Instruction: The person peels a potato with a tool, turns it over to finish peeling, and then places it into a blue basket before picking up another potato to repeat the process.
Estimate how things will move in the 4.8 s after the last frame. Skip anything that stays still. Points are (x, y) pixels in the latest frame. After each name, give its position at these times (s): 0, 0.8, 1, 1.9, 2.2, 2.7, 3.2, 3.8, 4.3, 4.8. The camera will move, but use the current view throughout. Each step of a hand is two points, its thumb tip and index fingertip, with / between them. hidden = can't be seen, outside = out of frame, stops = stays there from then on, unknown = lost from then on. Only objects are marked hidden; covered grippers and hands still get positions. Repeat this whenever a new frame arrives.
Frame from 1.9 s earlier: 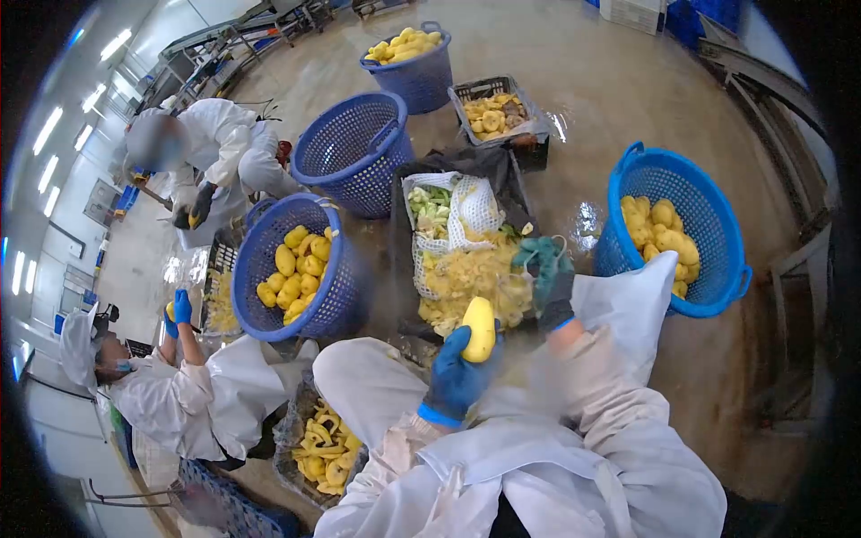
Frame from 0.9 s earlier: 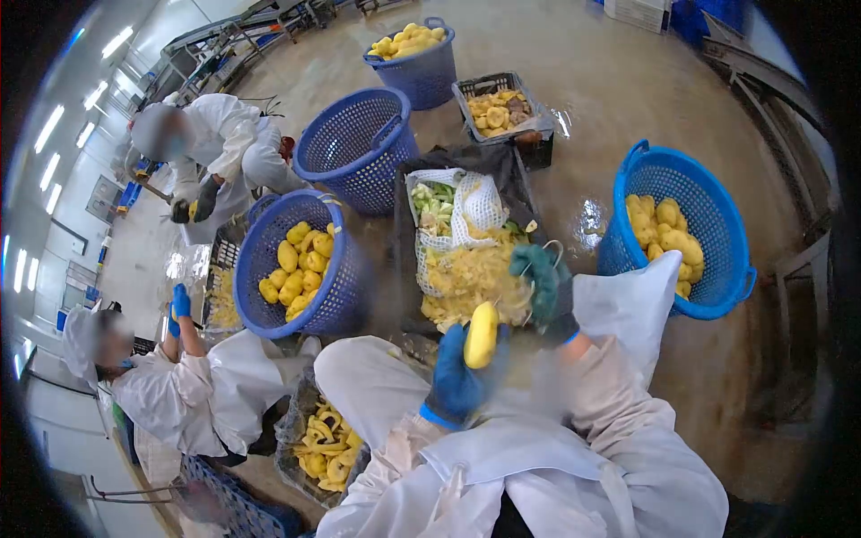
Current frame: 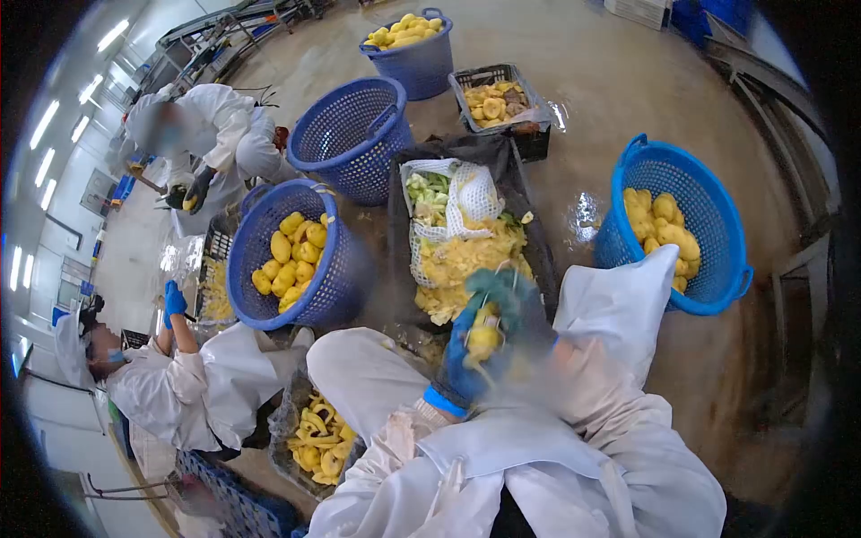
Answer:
peeled yellow potato: (483, 335) (486, 323) (488, 325) (485, 329) (482, 329) (488, 334) (485, 327) (466, 313) (466, 314) (469, 319)
metal wire peeler: (490, 312) (518, 281) (502, 301) (528, 268) (528, 275) (498, 307) (522, 278) (495, 304) (519, 280) (525, 276)
left hand: (487, 330)/(488, 305) (495, 342)/(489, 302) (498, 343)/(485, 302) (465, 315)/(493, 305) (461, 314)/(492, 306) (467, 310)/(492, 302) (469, 315)/(487, 306) (452, 311)/(464, 297) stops
right hand: (505, 277)/(492, 278) (525, 254)/(515, 252) (527, 261)/(515, 259) (538, 239)/(527, 237) (529, 255)/(522, 246) (498, 279)/(481, 277) (532, 259)/(516, 259) (497, 289)/(488, 274) (536, 252)/(520, 252) (533, 246)/(516, 248)

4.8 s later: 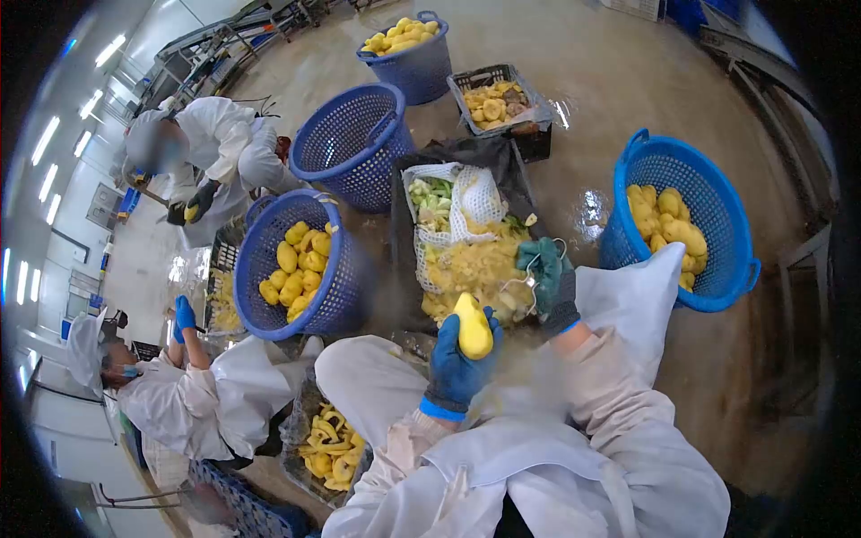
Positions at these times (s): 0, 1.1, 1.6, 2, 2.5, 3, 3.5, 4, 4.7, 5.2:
peeled yellow potato: (472, 327) (483, 339) (489, 343) (484, 340) (474, 330) (462, 331) (480, 340) (491, 339) (479, 326) (477, 329)
metal wire peeler: (529, 281) (528, 287) (540, 274) (513, 289) (506, 307) (538, 280) (489, 314) (504, 308) (499, 277) (509, 260)
left hand: (452, 316)/(471, 304) (493, 343)/(490, 322) (492, 343)/(489, 315) (483, 334)/(486, 315) (454, 316)/(470, 311) (439, 317)/(461, 308) (471, 324)/(485, 309) (467, 327)/(491, 315) (459, 325)/(484, 313) (480, 336)/(487, 315)
right hand: (536, 250)/(519, 252) (548, 259)/(532, 261) (552, 240)/(535, 245) (537, 253)/(518, 259) (539, 274)/(515, 273) (567, 243)/(542, 246) (511, 275)/(495, 279) (519, 267)/(496, 278) (528, 241)/(513, 243) (534, 222)/(504, 236)

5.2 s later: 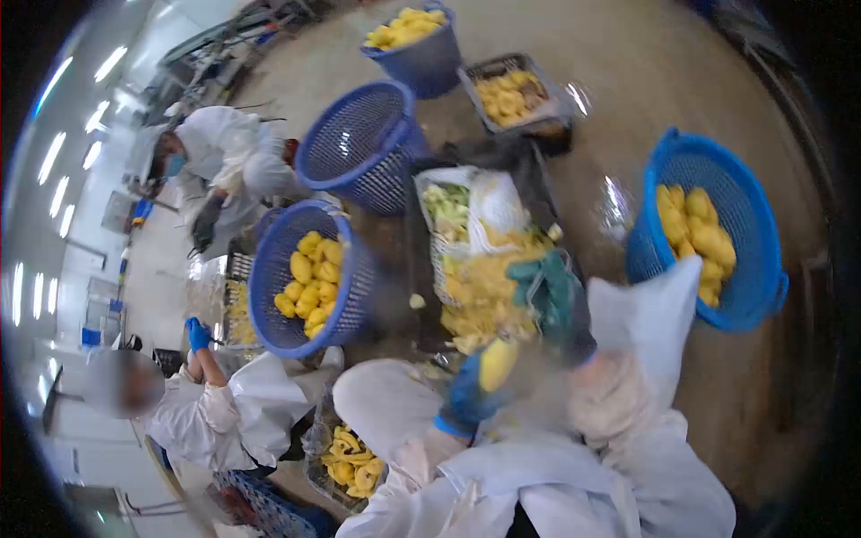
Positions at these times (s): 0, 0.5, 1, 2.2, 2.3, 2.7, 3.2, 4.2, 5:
peeled yellow potato: (496, 363) (310, 141) hidden hidden hidden hidden hidden hidden hidden
yellow potato with dark spots: hidden hidden hidden hidden hidden (325, 280) (461, 378) (474, 374) (483, 370)
metal wire peeler: (531, 299) (539, 301) (529, 297) (521, 290) (523, 291) (515, 307) (473, 326) (479, 341) (494, 322)
left hand: (499, 373)/(507, 348) (394, 217)/(408, 202) (299, 282)/(297, 276) (347, 302)/(349, 303) (319, 279)/(338, 283) (294, 278)/(323, 256) (447, 372)/(450, 333) (479, 366)/(460, 337) (493, 377)/(467, 343)
right hand: (561, 257)/(527, 270) (555, 243)/(535, 254) (537, 252)/(532, 261) (529, 245)/(521, 257) (533, 248)/(523, 260) (521, 260)/(517, 267) (480, 282)/(470, 282) (496, 293)/(488, 294) (506, 289)/(494, 291)

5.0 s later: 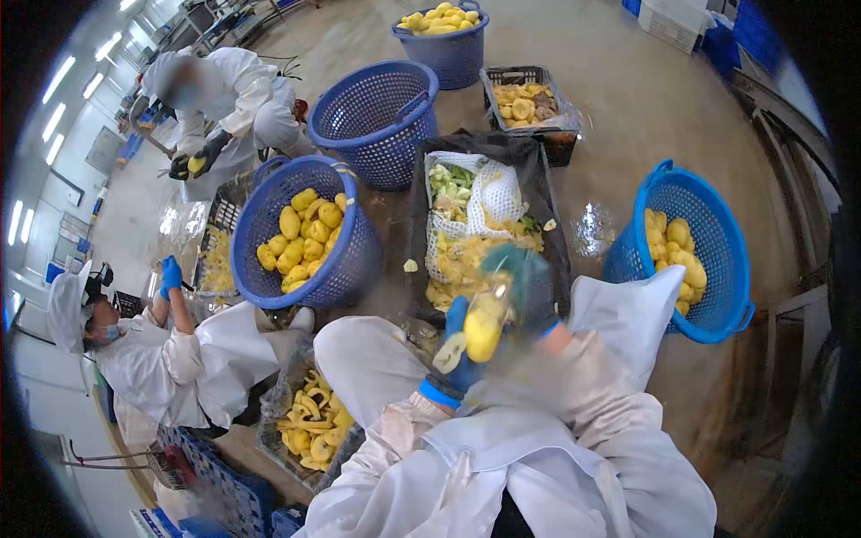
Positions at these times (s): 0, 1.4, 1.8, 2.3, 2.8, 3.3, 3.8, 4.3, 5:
yellow potato with dark spots: (483, 328) (493, 329) (485, 332) (486, 326) (489, 327) (488, 329) (491, 328) (482, 328) (478, 309)
metal wire peeler: (496, 286) (503, 300) (531, 278) (530, 274) (521, 285) (514, 284) (517, 282) (539, 275) (502, 304)
left hand: (491, 336)/(470, 301) (508, 353)/(489, 299) (493, 346)/(472, 287) (488, 341)/(467, 282) (501, 352)/(474, 292) (501, 353)/(468, 286) (493, 345)/(481, 290) (462, 313)/(487, 297) (464, 308)/(473, 296)
right hand: (513, 257)/(499, 258) (518, 257)/(511, 258) (526, 261)/(518, 249) (526, 249)/(515, 249) (528, 255)/(514, 256) (528, 259)/(516, 252) (545, 251)/(525, 256) (544, 248)/(529, 252) (529, 269)/(519, 264)

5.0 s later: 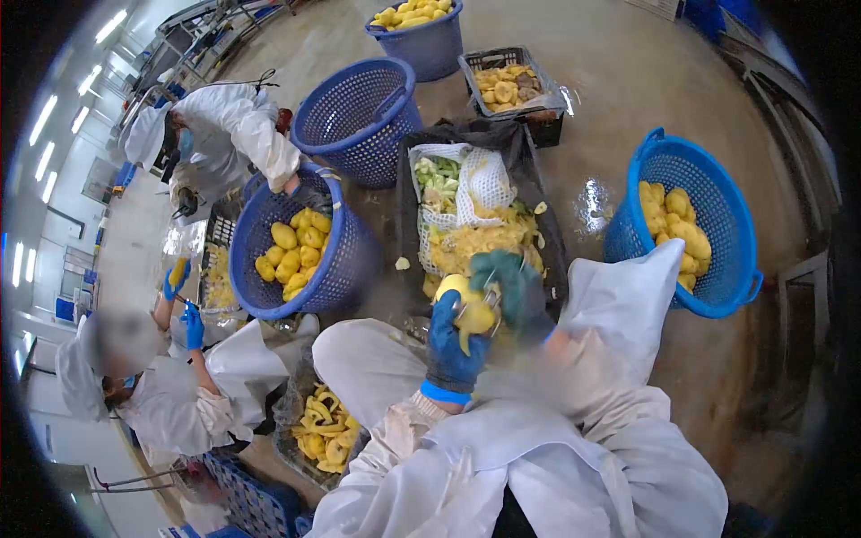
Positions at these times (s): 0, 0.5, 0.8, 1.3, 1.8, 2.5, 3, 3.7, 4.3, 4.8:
yellow potato with dark spots: (464, 304) (469, 309) (465, 311) (473, 316) (479, 320) (485, 320) (483, 319) (492, 333) (481, 327) (478, 330)
metal wire peeler: (490, 296) (524, 273) (530, 267) (531, 267) (532, 266) (521, 263) (514, 272) (529, 261) (529, 271) (535, 268)
left hand: (448, 304)/(459, 290) (448, 298)/(465, 280) (445, 298)/(461, 286) (481, 314)/(479, 290) (489, 320)/(482, 295) (490, 321)/(478, 289) (499, 330)/(476, 297) (492, 331)/(493, 290) (479, 323)/(480, 291) (463, 312)/(478, 292)
right hand: (514, 257)/(504, 253) (525, 247)/(510, 248) (528, 248)/(517, 244) (525, 250)/(511, 249) (535, 241)/(513, 245) (526, 241)/(513, 238) (534, 241)/(524, 245) (539, 232)/(524, 235) (532, 245)/(517, 246) (536, 240)/(522, 243)

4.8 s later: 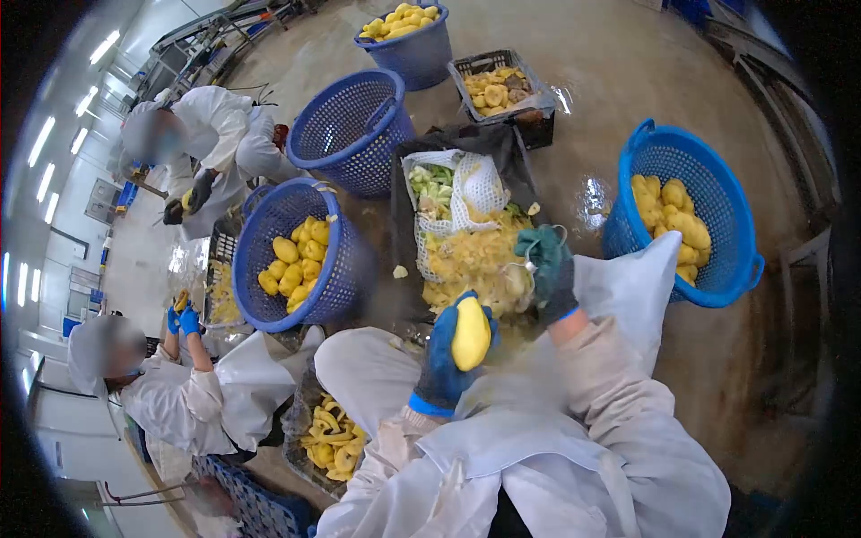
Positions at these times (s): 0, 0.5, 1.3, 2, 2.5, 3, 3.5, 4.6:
yellow potato with dark spots: (471, 334) (476, 337) (482, 335) (474, 337) (480, 331) (476, 329) (473, 331) (491, 317)
metal wire peeler: (526, 269) (478, 317) (495, 298) (514, 270) (486, 307) (517, 272) (522, 267) (527, 269)
left hand: (454, 317)/(470, 296) (456, 319)/(477, 303) (490, 341)/(478, 306) (455, 324)/(482, 310) (483, 329)/(475, 301) (456, 313)/(479, 302) (449, 311)/(478, 302) (471, 313)/(481, 294)
right hand: (526, 242)/(512, 245) (499, 267)/(483, 271) (524, 244)/(506, 251) (526, 234)/(503, 244) (509, 256)/(489, 264) (525, 251)/(506, 257) (532, 243)/(519, 244) (545, 238)/(530, 240)

